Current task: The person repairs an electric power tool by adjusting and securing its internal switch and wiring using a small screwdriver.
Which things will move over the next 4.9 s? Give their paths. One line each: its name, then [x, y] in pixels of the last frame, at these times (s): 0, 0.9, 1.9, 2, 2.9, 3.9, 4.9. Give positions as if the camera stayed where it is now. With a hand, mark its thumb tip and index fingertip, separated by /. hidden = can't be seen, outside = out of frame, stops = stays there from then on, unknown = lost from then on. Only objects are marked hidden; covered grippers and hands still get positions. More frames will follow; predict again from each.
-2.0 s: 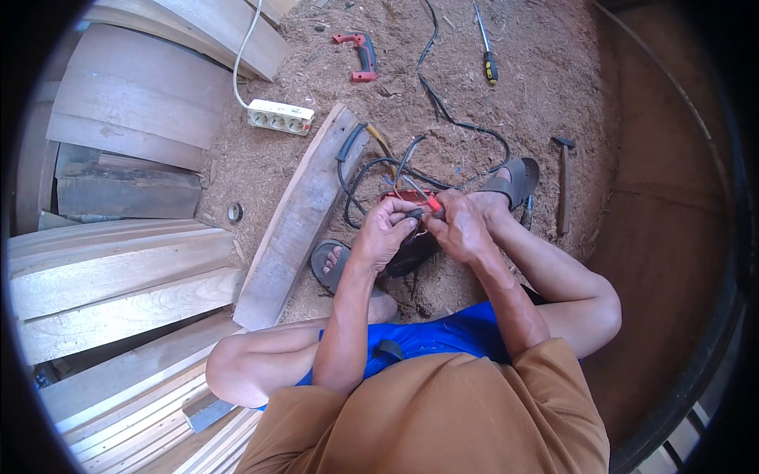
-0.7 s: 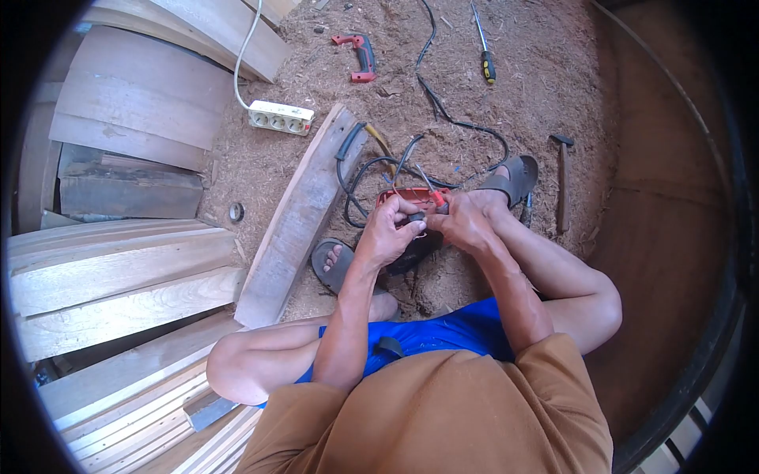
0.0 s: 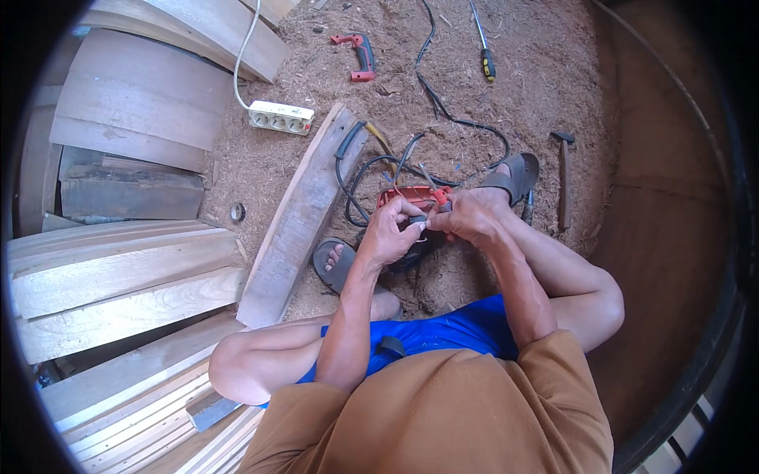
small screwdriver with translucent handle and red collar: [442, 199] [438, 199] [456, 231] [456, 231] [455, 223] stops
small black switch with wires: [417, 220] [415, 219] [406, 214] stops
left hand: [423, 225]/[418, 217] [419, 224]/[416, 214] [413, 215]/[411, 206] [413, 214]/[411, 205] [413, 212]/[412, 203] [411, 211]/[410, 202] [409, 211]/[406, 201]
right hand: [429, 223]/[435, 223] [425, 221]/[430, 222] [480, 250]/[474, 230] [480, 251]/[474, 230] [474, 244]/[474, 222] [475, 236]/[483, 216] [478, 245]/[482, 219]

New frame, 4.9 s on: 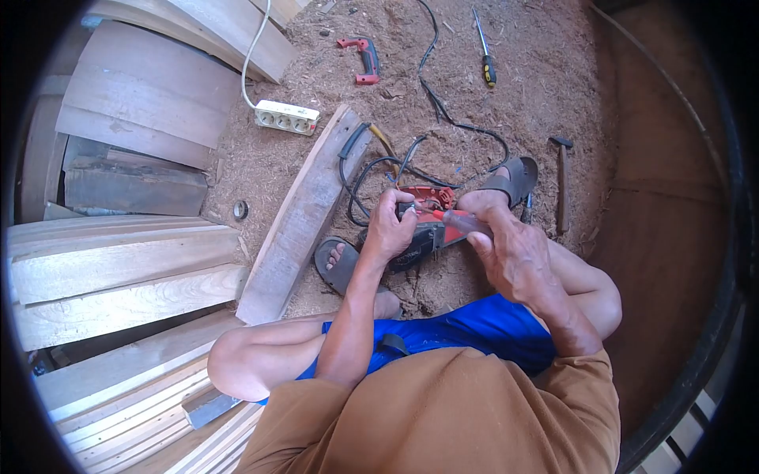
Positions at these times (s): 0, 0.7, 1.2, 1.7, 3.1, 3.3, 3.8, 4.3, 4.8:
small screwdriver with translucent handle and red collar: [453, 218] [452, 218] [452, 223] [455, 225] [455, 227] [456, 230] [458, 228] [456, 229] [446, 235]
right hand: [479, 241]/[482, 215] [488, 237]/[495, 214] [481, 243]/[486, 224] [484, 249]/[490, 225] [481, 257]/[492, 235] [483, 257]/[492, 234] [493, 252]/[498, 243] [485, 254]/[495, 235] [475, 263]/[477, 244]

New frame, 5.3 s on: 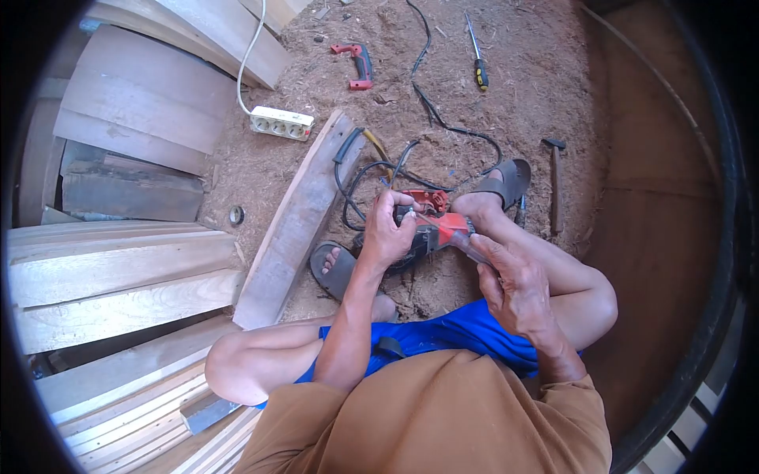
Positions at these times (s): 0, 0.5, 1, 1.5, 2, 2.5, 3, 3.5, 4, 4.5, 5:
right hand: [489, 271]/[481, 240] [484, 268]/[476, 237] [478, 272]/[473, 241] [468, 271]/[470, 240] [471, 270]/[480, 252] [479, 268]/[489, 252] [480, 265]/[487, 253] [477, 267]/[485, 255] [476, 265]/[482, 256] [481, 265]/[489, 252] [481, 265]/[488, 256]

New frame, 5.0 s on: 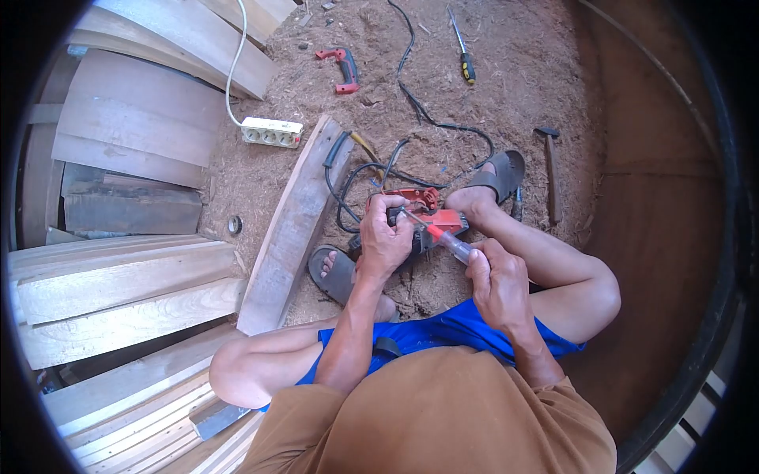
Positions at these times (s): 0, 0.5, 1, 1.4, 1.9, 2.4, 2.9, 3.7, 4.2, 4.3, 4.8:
right hand: [471, 261]/[478, 251] [470, 256]/[479, 248] [474, 253]/[475, 242] [477, 258]/[478, 247] [474, 252]/[479, 239] [473, 258]/[478, 238] [475, 256]/[477, 245] [459, 266]/[456, 235] [452, 259]/[453, 237] [450, 258]/[449, 238] [457, 260]/[452, 235]

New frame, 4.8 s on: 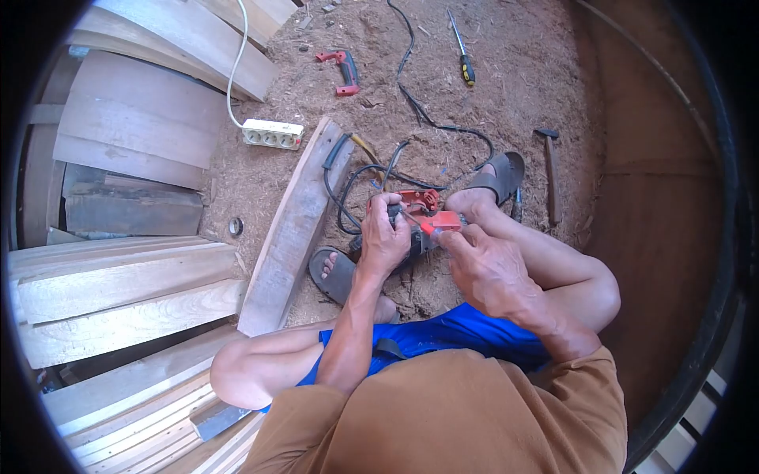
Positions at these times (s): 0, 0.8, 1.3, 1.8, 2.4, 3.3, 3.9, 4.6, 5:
small screwdriver with translucent handle and red collar: [434, 233] [430, 231] [458, 193] [415, 188] [409, 180] stops
small black switch with wires: [393, 211] [387, 209] [387, 213] [391, 214] [399, 220] [402, 224] stops
left hand: [397, 216]/[395, 198] [392, 216]/[388, 197] [387, 208]/[389, 196] [382, 207]/[389, 198] [390, 211]/[395, 208] [395, 214]/[400, 212] [395, 216]/[401, 213] [394, 216]/[400, 213] [396, 220]/[403, 219]
right hand: [457, 260]/[452, 235] [447, 252]/[440, 234] [473, 228]/[470, 214] [423, 226]/[429, 217] [410, 219]/[416, 205] [409, 222]/[412, 204] [409, 225]/[412, 211] stops

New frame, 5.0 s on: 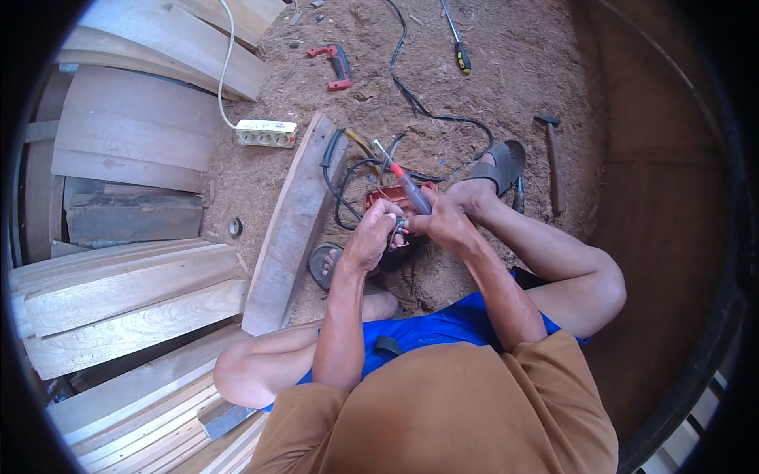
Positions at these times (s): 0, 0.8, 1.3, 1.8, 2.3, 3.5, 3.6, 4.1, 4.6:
small screwdriver with translucent handle and red collar: [402, 178] [404, 175] [397, 182] [412, 177] [434, 229] stops
small black switch with wires: [400, 223] [395, 222] [396, 226] [383, 215] stops
left hand: [392, 215]/[399, 213] [388, 212]/[394, 209] [392, 218]/[398, 218] [382, 215]/[384, 199] stops
right hand: [406, 221]/[406, 205] [401, 223]/[404, 208] [403, 225]/[406, 216] [416, 216]/[426, 205] [464, 259]/[464, 233] [457, 262]/[457, 237] stops

